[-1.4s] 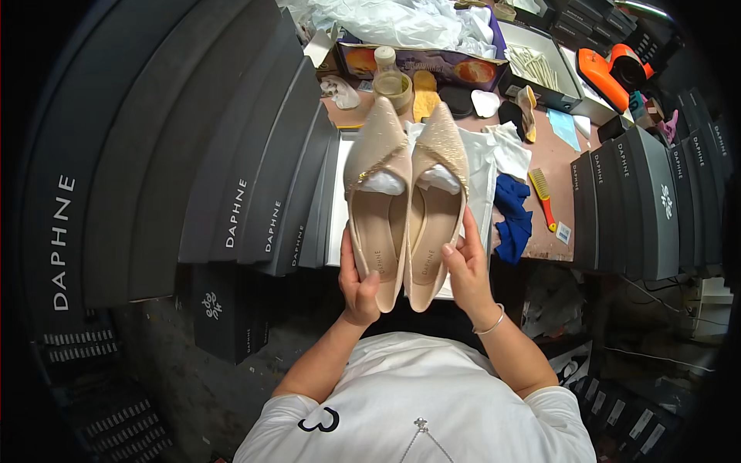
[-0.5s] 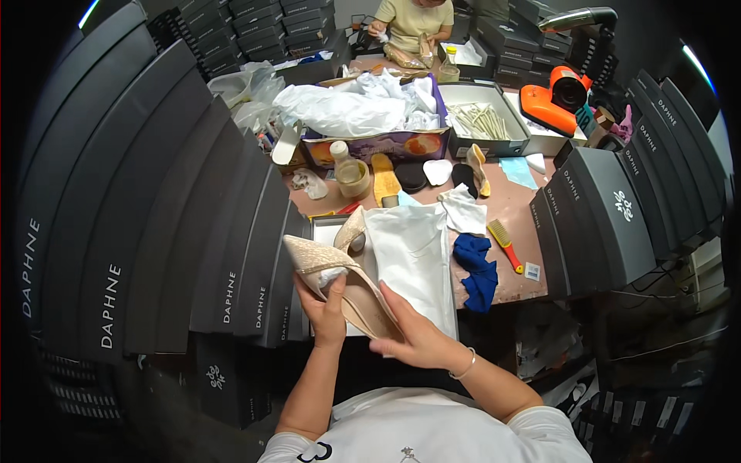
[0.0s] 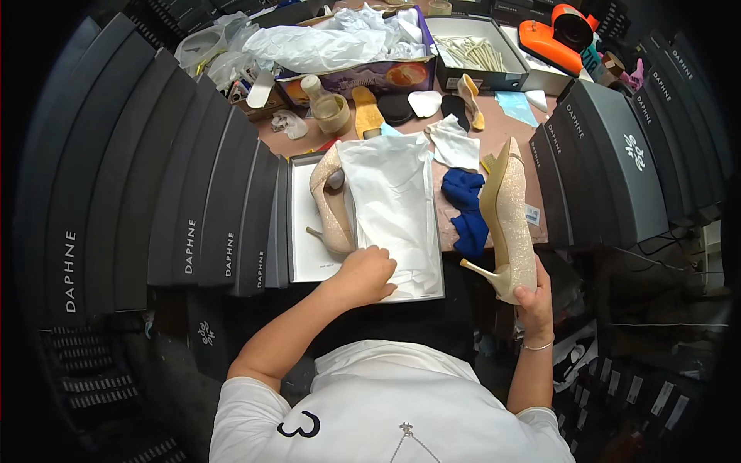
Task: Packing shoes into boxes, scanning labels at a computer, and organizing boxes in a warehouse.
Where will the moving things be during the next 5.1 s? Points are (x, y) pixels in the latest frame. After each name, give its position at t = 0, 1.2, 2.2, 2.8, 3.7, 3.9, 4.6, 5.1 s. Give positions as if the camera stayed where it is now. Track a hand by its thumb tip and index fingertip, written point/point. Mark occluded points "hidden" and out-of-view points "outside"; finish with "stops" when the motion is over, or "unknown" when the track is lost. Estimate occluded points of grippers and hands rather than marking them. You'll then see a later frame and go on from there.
beige glitter high-heel shoe: (329, 205) (329, 205) (329, 205) (329, 205) (329, 205) (329, 205) (317, 197) (483, 259)
beige glitter high-heel shoe: (509, 222) (419, 276) hidden hidden hidden hidden hidden hidden
white shoe dust bag: (391, 208) (335, 186) (385, 193) (527, 199) (529, 188) stops
white shoe dust bag: hidden (381, 282) hidden (393, 217) (367, 263) (392, 284) (388, 288) (378, 132)
left hand: (391, 282)/(387, 267) (315, 226)/(323, 212) (408, 289)/(433, 280) (409, 285)/(406, 256) (324, 262)/(330, 244) (341, 295)/(346, 275) (357, 272)/(366, 262) (362, 80)/(365, 66)
right hand: (511, 288)/(510, 249) (452, 316)/(437, 276) (402, 237)/(400, 211) (499, 229)/(500, 218) (379, 258)/(379, 248) (357, 235)/(365, 205) (312, 221)/(322, 197) (543, 380)/(513, 294)

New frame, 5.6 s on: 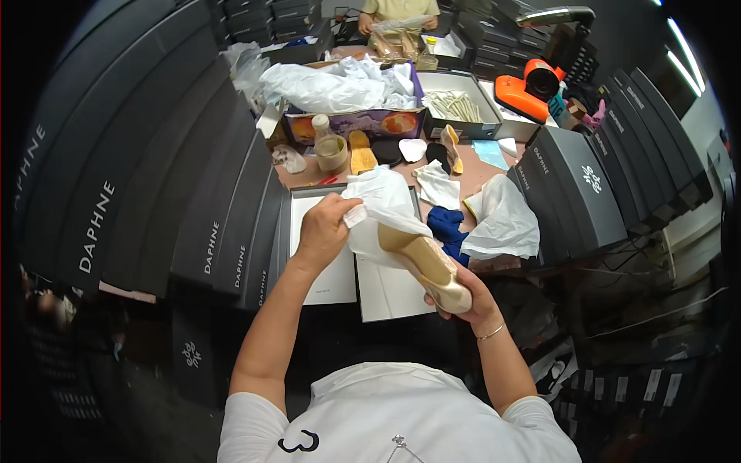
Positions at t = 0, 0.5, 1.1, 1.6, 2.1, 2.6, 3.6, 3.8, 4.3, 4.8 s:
white shoe dust bag: (501, 222) (501, 222) (501, 222) (501, 222) (501, 222) (501, 222) (497, 222) (504, 213) (462, 218) (428, 235)
white shoe dust bag: (382, 214) (397, 210) (387, 214) (326, 221) (427, 230) (496, 231) (390, 254) (404, 242) stops
left hand: (347, 215)/(359, 203) (429, 294)/(452, 282) (428, 341)/(452, 326) (297, 248)/(295, 231) (403, 277)/(413, 235) (387, 251)/(396, 247) (395, 288)/(387, 280) (415, 225)/(416, 220) (453, 244)/(451, 220) (415, 234)/(411, 220)
right hand: (459, 270)/(428, 254) (429, 253)/(417, 239) (411, 236)/(403, 221) (356, 327)/(346, 296) (419, 290)/(416, 267) (478, 270)/(486, 246) (520, 250)/(528, 224) (538, 187)/(536, 177) (452, 339)/(440, 334) (440, 245)/(439, 224)

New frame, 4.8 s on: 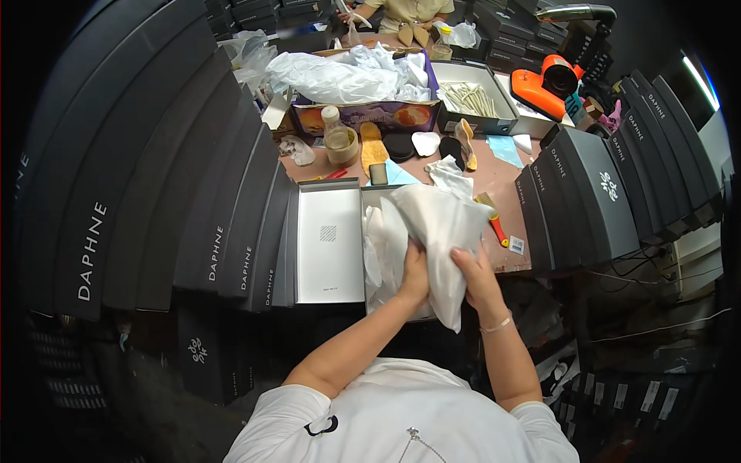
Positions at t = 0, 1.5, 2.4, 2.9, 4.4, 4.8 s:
dark gray shoebox base: (396, 252) (395, 260) hidden (711, 148) (406, 273) (385, 254)
dark gray shoebox lid: (329, 241) (391, 251) hidden hidden (421, 244) (384, 246)
left hand: (429, 235)/(424, 220) (360, 268)/(359, 272) (720, 161)/(698, 124) (468, 254)/(478, 218) (357, 245)/(375, 231) (358, 258)/(352, 256)
right hand: (454, 250)/(453, 226) (415, 252)/(423, 249) unknown

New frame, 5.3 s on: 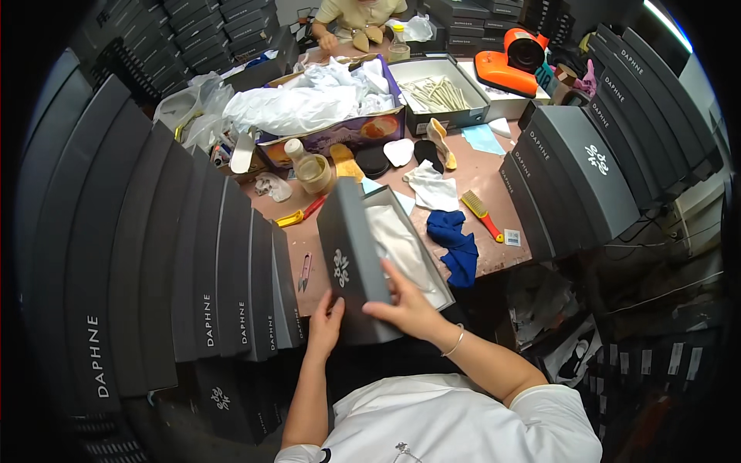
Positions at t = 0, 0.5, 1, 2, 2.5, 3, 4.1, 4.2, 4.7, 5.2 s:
dark gray shoebox base: (403, 255) (403, 255) (403, 255) (403, 255) (403, 255) (403, 255) (403, 255) (403, 255) (403, 255) (390, 267)
dark gray shoebox lid: (351, 262) (319, 293) (314, 288) (314, 288) (314, 288) (314, 288) (323, 286) (322, 290) (374, 251) (381, 257)
barcode label sheet: (391, 194) (378, 191) (395, 155) (370, 272) (390, 292) (382, 279) (408, 149) (402, 157) (395, 159) (395, 159)
left hand: (338, 300)/(334, 292) (298, 304)/(272, 281) (359, 305)/(355, 279) (330, 295)/(331, 270) (373, 294)/(376, 285) (354, 282)/(367, 275) (312, 333)/(291, 314) (309, 337)/(287, 321) (353, 295)/(332, 272) (369, 288)/(368, 281)
right hand: (366, 308)/(379, 258) (397, 193)/(395, 185) (407, 159)/(409, 155) (406, 280)/(397, 256) (407, 278)/(392, 252) (404, 284)/(395, 277) (429, 148)/(433, 140) (423, 154)/(428, 143) (388, 254)/(392, 220) (421, 265)/(422, 260)

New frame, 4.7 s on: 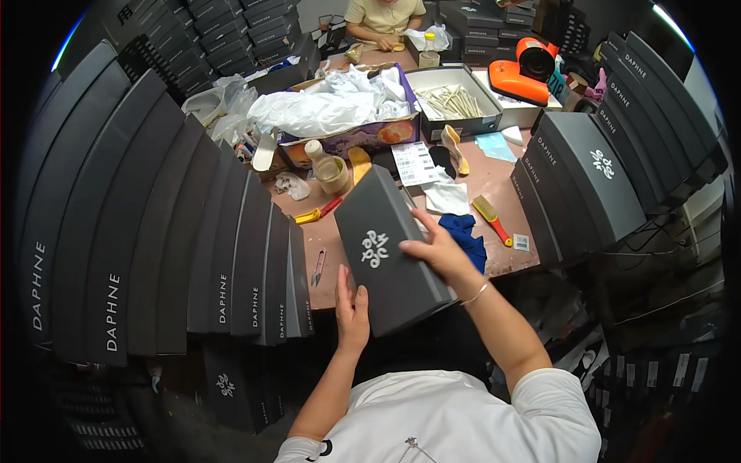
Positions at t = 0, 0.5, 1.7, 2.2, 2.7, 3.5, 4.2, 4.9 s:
dark gray shoebox base: (405, 257) (402, 267) (682, 76) hidden hidden hidden hidden hidden
dark gray shoebox base: hidden hidden hidden hidden (37, 298) (383, 268) (408, 262) (412, 256)
dark gray shoebox lid: hidden hidden hidden hidden hidden (406, 240) (402, 249) (347, 277)
left hand: (365, 289)/(346, 267) (381, 286)/(381, 280) (492, 297)/(494, 224) (387, 349)/(373, 296) (421, 355)/(413, 307) (330, 278)/(362, 241) (390, 285)/(368, 264) (344, 267)/(333, 248)
right hand: (400, 251)/(406, 220) (432, 266)/(434, 262) unknown

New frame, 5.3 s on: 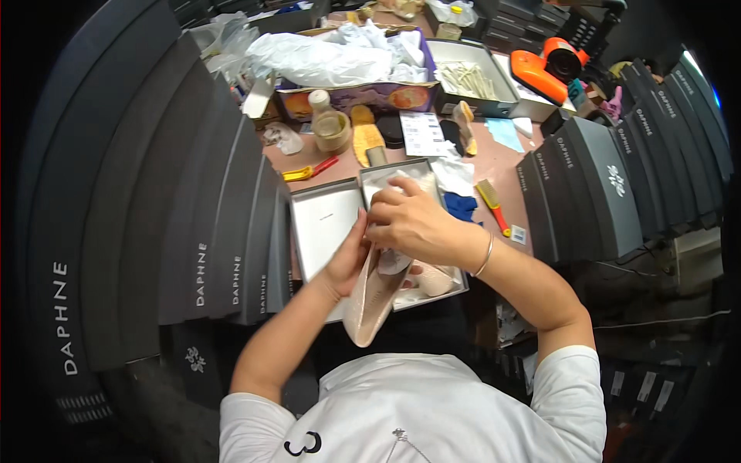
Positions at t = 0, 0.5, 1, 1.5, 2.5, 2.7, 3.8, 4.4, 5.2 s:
beige glitter high-heel shoe: (380, 278) (361, 284) (322, 235) (316, 214) stops
beige glitter high-heel shoe: (426, 278) (426, 278) (400, 245) (382, 241) (360, 274) (357, 276) (355, 274) (340, 283) (358, 271)
crumpled white tissue wad: (407, 246) (407, 246) (407, 246) (407, 246) (400, 198) (398, 207) (359, 251) (352, 255) (349, 236)
left hand: (357, 211)/(400, 219) (327, 266)/(374, 259) (305, 232)/(294, 217) (352, 239)/(384, 228) (354, 267)/(358, 253) (353, 263)/(361, 256) (343, 267)/(340, 246) (334, 267)/(333, 250) (358, 275)/(342, 250)
right hand: (387, 237)/(379, 232) (365, 260)/(362, 235) (405, 273)/(414, 236) (398, 287)/(398, 270) (402, 207)/(395, 196) (403, 211)/(400, 198) (375, 273)/(355, 253) (362, 269)/(352, 246) (355, 249)/(354, 235)

